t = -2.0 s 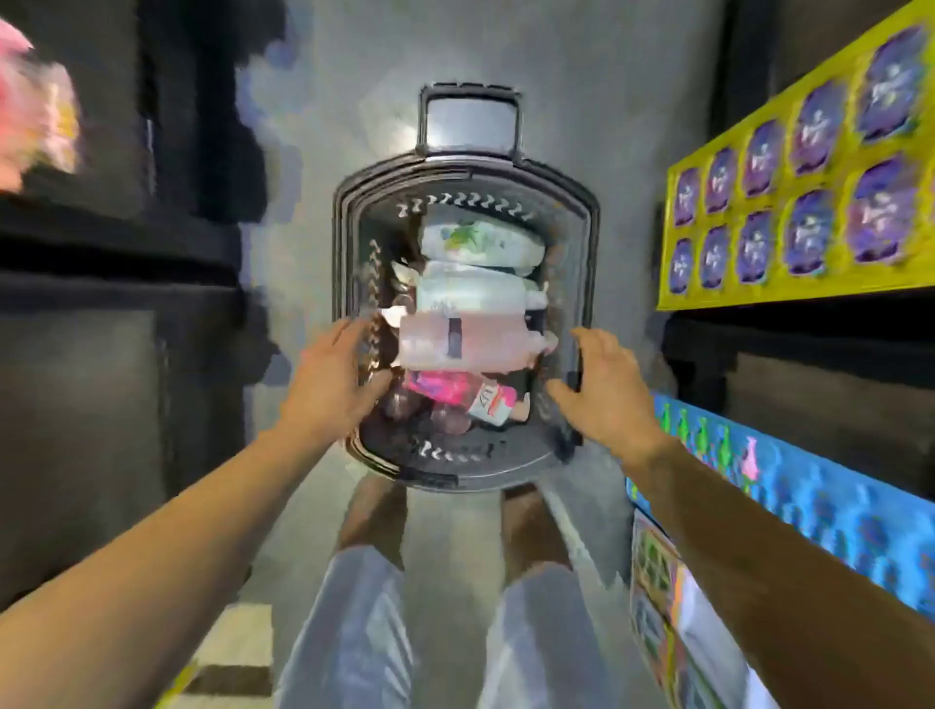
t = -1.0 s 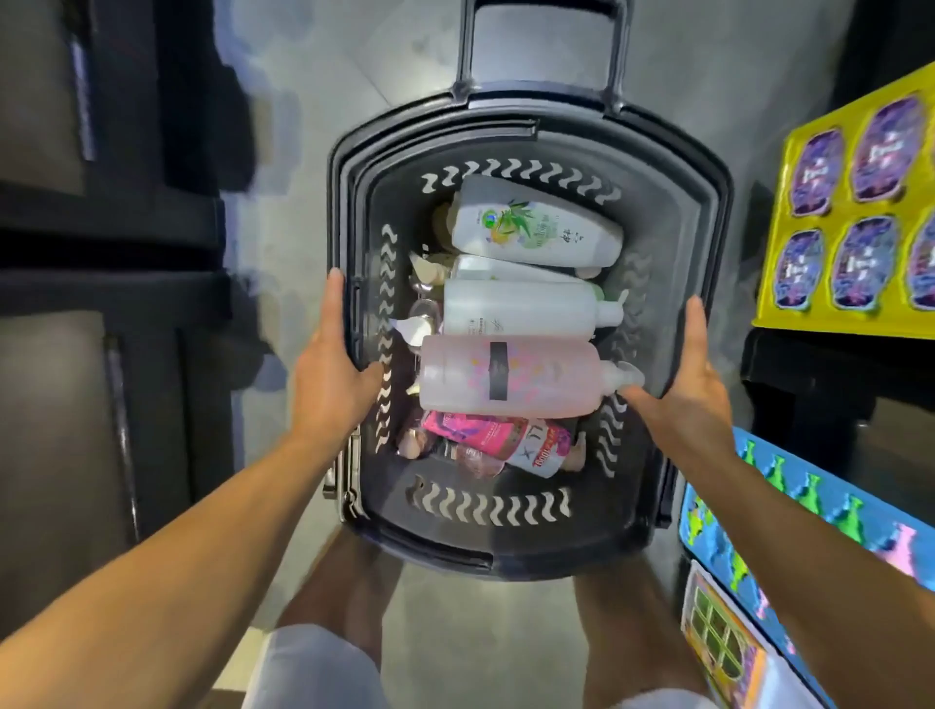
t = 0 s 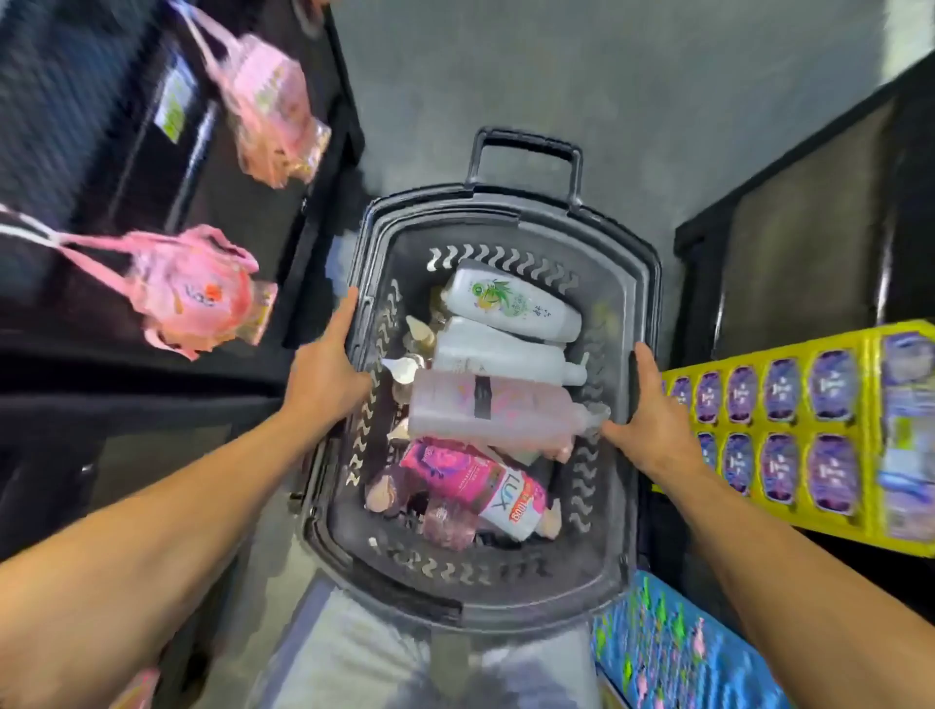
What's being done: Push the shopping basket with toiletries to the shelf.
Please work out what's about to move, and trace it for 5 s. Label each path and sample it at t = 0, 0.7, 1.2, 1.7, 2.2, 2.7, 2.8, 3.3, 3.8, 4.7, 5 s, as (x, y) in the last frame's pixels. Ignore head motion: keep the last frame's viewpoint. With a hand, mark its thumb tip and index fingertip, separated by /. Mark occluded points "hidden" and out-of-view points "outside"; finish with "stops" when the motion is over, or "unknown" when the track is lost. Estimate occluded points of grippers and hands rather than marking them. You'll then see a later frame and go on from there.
gray shopping basket: (485, 409) (552, 99) outside outside outside outside outside outside outside stops
left hand: (366, 374)/(351, 285) (437, 33)/outside outside outside outside outside outside outside outside outside outside
right hand: (594, 418)/(648, 341) (661, 108)/(709, 19) outside outside outside outside outside outside outside outside outside

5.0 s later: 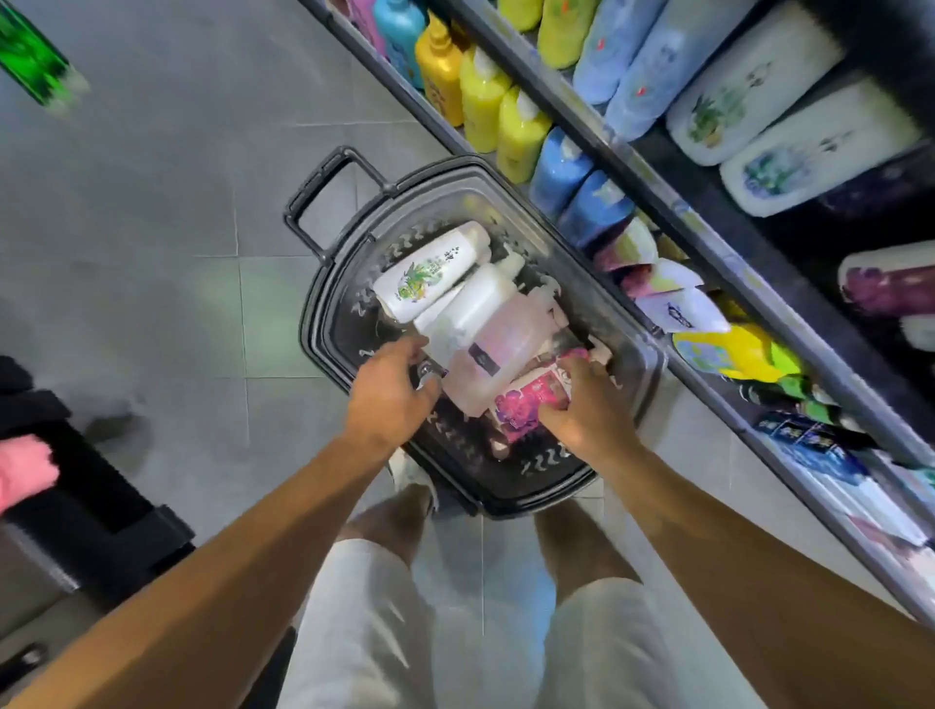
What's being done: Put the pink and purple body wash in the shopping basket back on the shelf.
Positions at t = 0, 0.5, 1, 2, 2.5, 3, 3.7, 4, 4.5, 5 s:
pale pink pump bottle with black label: (501, 351) (501, 351) (501, 351) (472, 353) (462, 357) (571, 426) (696, 486) (723, 436) (827, 425) outside
pink LUX body wash bottle: (536, 396) (536, 396) (536, 396) (543, 390) (556, 447) (686, 586) (788, 668) (797, 585) (846, 554) (854, 567)
left hand: (434, 377)/(422, 338) (421, 353)/(434, 321) (450, 329)/(455, 299) (496, 348)/(496, 315) (484, 355)/(494, 317) (618, 470)/(635, 411) (750, 559)/(777, 491) (769, 489)/(791, 426) (860, 482)/(901, 421) outside
right hand: (541, 403)/(556, 362) (502, 386)/(534, 370) (493, 348)/(518, 349) (547, 365)/(568, 386) (544, 431)/(588, 437) (656, 576)/(729, 580) (755, 651)/(842, 674) (762, 571)/(829, 590) (813, 537)/(883, 561) (826, 545)/(899, 582)

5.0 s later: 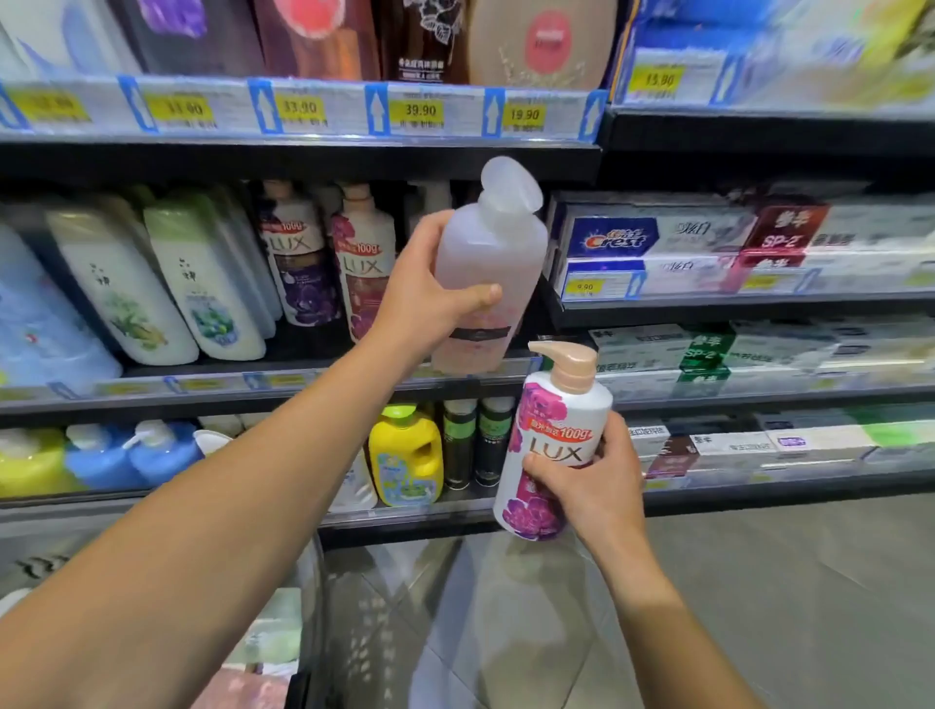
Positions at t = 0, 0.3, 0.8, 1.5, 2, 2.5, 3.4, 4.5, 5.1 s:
pale pink pump bottle with black label: (486, 278) (510, 272) (500, 277) (510, 276) (506, 274) (508, 275) (507, 273) (518, 277) (518, 277)
pink LUX body wash bottle: (552, 450) (542, 438) (527, 436) (525, 442) (530, 443) (532, 440) (535, 437) (468, 401) (373, 273)
left hand: (499, 292)/(468, 221) (518, 295)/(497, 229) (511, 276)/(480, 275) (510, 281)/(475, 293) (510, 281)/(475, 295) (507, 323)/(471, 312) (502, 313)/(472, 311) (464, 439)/(455, 384) (371, 317)/(360, 265)
right hand: (521, 461)/(567, 418) (512, 454)/(554, 411) (497, 454)/(535, 408) (497, 461)/(534, 414) (504, 462)/(539, 413) (504, 457)/(542, 410) (508, 453)/(546, 408) (449, 426)/(493, 361) (449, 413)/(484, 365)

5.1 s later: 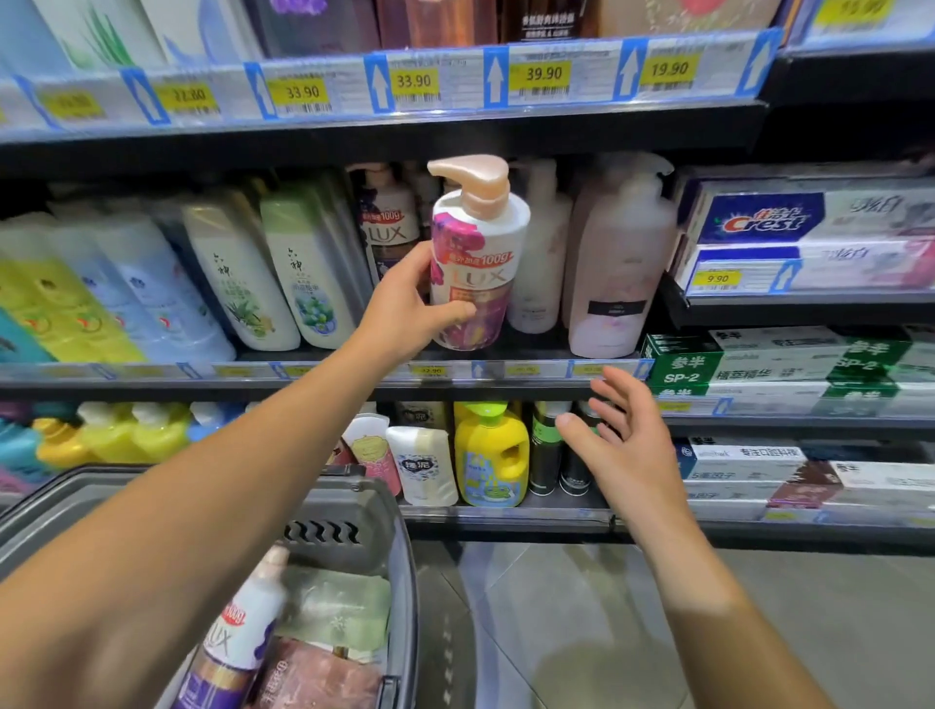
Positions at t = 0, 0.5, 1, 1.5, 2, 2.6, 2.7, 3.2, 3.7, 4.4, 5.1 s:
pink LUX body wash bottle: (475, 263) (462, 279) (462, 282) (459, 281) (469, 286) stops
purple LUX body wash bottle: (234, 643) (234, 643) (234, 643) (234, 643) (234, 643) (234, 643) (234, 643) (234, 643) (234, 664) (103, 636) (21, 668)
white pump bottle: (101, 667) (101, 667) (101, 667) (101, 667) (101, 667) (101, 667) (101, 667) (101, 667) (101, 667) (101, 667) (171, 671)
left hand: (472, 309)/(461, 254) (465, 316)/(451, 286) (457, 316)/(452, 287) (457, 317)/(451, 288) (341, 441)/(338, 393) (120, 702)/(128, 626) outside/(117, 638) outside/(146, 634) (138, 697)/(146, 626) (85, 688)/(94, 616) (12, 690)/outside
right hand: (557, 418)/(595, 366) (538, 417)/(575, 368) (525, 428)/(559, 377) (523, 436)/(556, 384) (388, 520)/(411, 440) (220, 682)/(252, 574) (204, 693)/(240, 588) (222, 658)/(269, 601) (228, 608)/(256, 598) (65, 597)/(65, 543) (129, 685)/(203, 631)

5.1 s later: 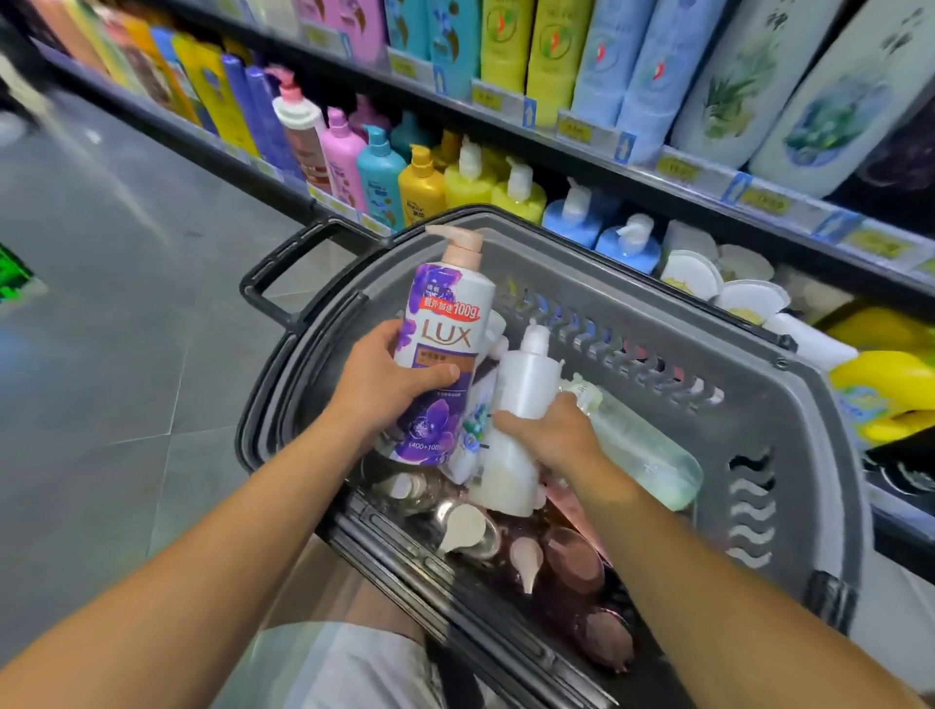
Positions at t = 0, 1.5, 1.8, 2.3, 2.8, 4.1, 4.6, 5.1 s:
purple LUX body wash bottle: (437, 358) (445, 356) (448, 357) (480, 361) (696, 329) outside outside outside
white pump bottle: (519, 424) (542, 450) (536, 435) (591, 419) (931, 428) outside outside outside
left hand: (458, 375)/(430, 336) (463, 375)/(436, 338) (465, 376)/(438, 337) (495, 380)/(472, 338) (701, 365)/(671, 293) outside outside outside
right hand: (494, 416)/(537, 406) (515, 441)/(530, 425) (507, 427)/(548, 399) (558, 395)/(619, 350) (832, 402)/outside outside outside outside

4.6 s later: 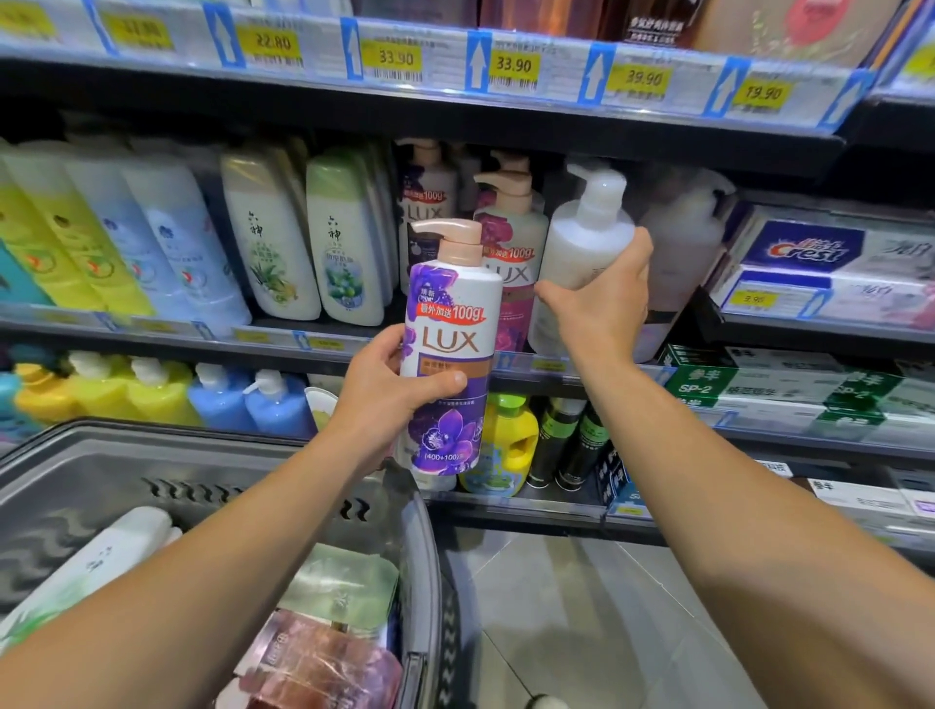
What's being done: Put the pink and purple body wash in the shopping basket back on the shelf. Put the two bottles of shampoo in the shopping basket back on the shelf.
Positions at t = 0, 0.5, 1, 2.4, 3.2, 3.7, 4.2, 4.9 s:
purple LUX body wash bottle: (449, 360) (435, 360) (424, 352) (422, 263) (425, 254) (426, 256) (422, 272) (422, 272)
left hand: (467, 383)/(441, 337) (452, 383)/(430, 339) (442, 374)/(417, 330) (442, 305)/(400, 272) (442, 292)/(405, 288) (426, 304)/(401, 283) (281, 456)/(275, 403) (37, 665)/(42, 600)
right hand: (537, 278)/(626, 231) (534, 286)/(606, 268) (539, 303)/(622, 270) (471, 418)/(508, 348) (470, 415)/(508, 346) (452, 423)/(485, 351) (323, 526)/(344, 437) (188, 665)/(195, 568)

